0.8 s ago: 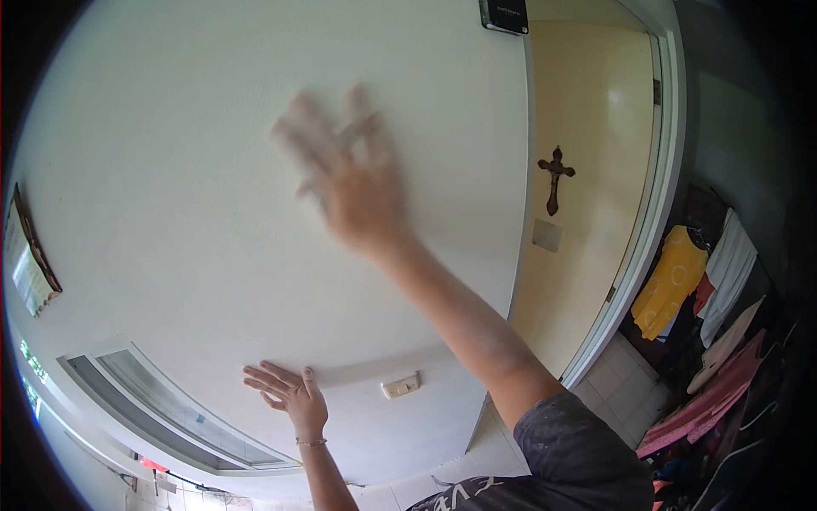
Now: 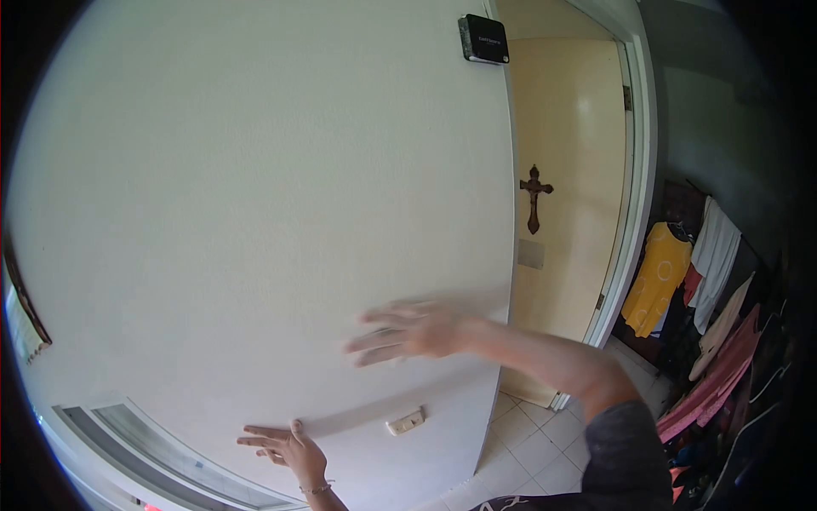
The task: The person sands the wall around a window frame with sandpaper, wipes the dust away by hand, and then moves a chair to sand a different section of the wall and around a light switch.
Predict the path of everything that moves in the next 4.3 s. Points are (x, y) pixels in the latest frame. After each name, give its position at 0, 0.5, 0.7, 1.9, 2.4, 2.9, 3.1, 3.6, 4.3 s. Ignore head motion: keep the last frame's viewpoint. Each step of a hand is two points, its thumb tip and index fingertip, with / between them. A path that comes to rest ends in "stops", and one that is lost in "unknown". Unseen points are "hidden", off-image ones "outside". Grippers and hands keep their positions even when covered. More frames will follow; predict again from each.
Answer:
small gray sandpaper piece: (396, 327) (415, 283) (450, 260) (393, 287) (349, 338) (392, 160) (289, 352) (237, 182) (153, 259)
left hand: (289, 416)/(244, 428) (290, 418)/(244, 428) (291, 416)/(244, 428) (288, 422)/(242, 428) (291, 423)/(243, 428) (291, 420)/(243, 428) (292, 422)/(240, 431) (284, 430)/(227, 435) (261, 438)/(199, 430)
right hand: (394, 351)/(354, 358) (388, 330)/(360, 300) (442, 271)/(421, 239) (391, 294)/(358, 286) (358, 332)/(316, 353) (373, 191)/(355, 138) (296, 379)/(256, 375) (210, 221)/(178, 174) (157, 311)/(116, 291)

